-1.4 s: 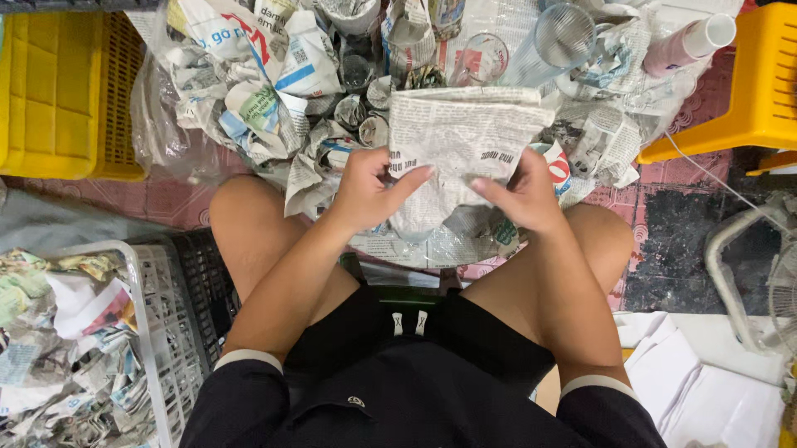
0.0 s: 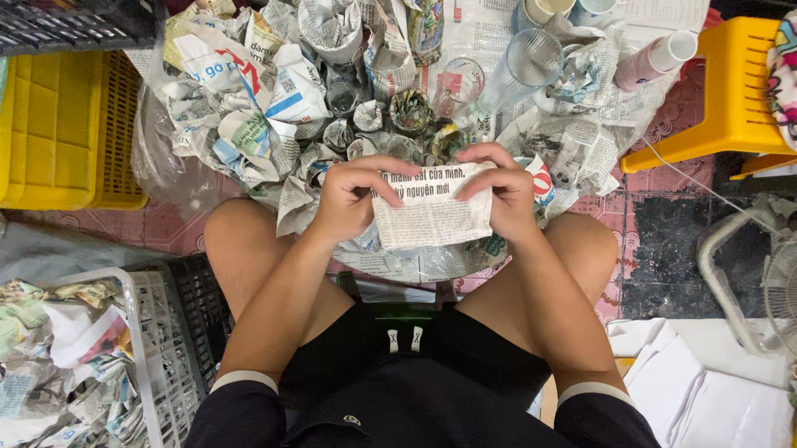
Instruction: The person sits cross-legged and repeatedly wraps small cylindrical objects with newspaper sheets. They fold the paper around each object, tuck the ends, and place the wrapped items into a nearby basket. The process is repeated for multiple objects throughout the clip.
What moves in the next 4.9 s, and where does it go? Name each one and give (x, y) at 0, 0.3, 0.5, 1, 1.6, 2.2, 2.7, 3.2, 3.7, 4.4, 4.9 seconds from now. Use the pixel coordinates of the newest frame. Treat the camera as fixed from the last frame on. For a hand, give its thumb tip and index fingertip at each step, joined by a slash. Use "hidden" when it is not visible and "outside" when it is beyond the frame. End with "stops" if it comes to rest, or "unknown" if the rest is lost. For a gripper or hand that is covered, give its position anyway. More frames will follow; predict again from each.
printed newspaper sheet: (432, 205) (433, 201) (424, 191) (415, 220) (430, 207) (416, 210) (423, 204) (420, 199) (423, 205) (429, 188) (431, 182)
left hand: (391, 195)/(400, 202) (382, 189)/(401, 181) (401, 191)/(399, 142) (400, 196)/(405, 167) (433, 220)/(433, 167) (414, 210)/(407, 166) (401, 191)/(385, 191) (402, 182)/(402, 175) (417, 195)/(413, 191) (407, 192)/(407, 168) (400, 178)/(403, 165)
right hand: (458, 194)/(460, 192) (462, 188)/(459, 186) (496, 174)/(464, 166) (435, 227)/(439, 220) (441, 212)/(437, 203) (445, 213)/(448, 191) (443, 204)/(446, 195) (442, 194)/(442, 175) (448, 186)/(439, 178) (454, 182)/(451, 164) (462, 176)/(455, 162)

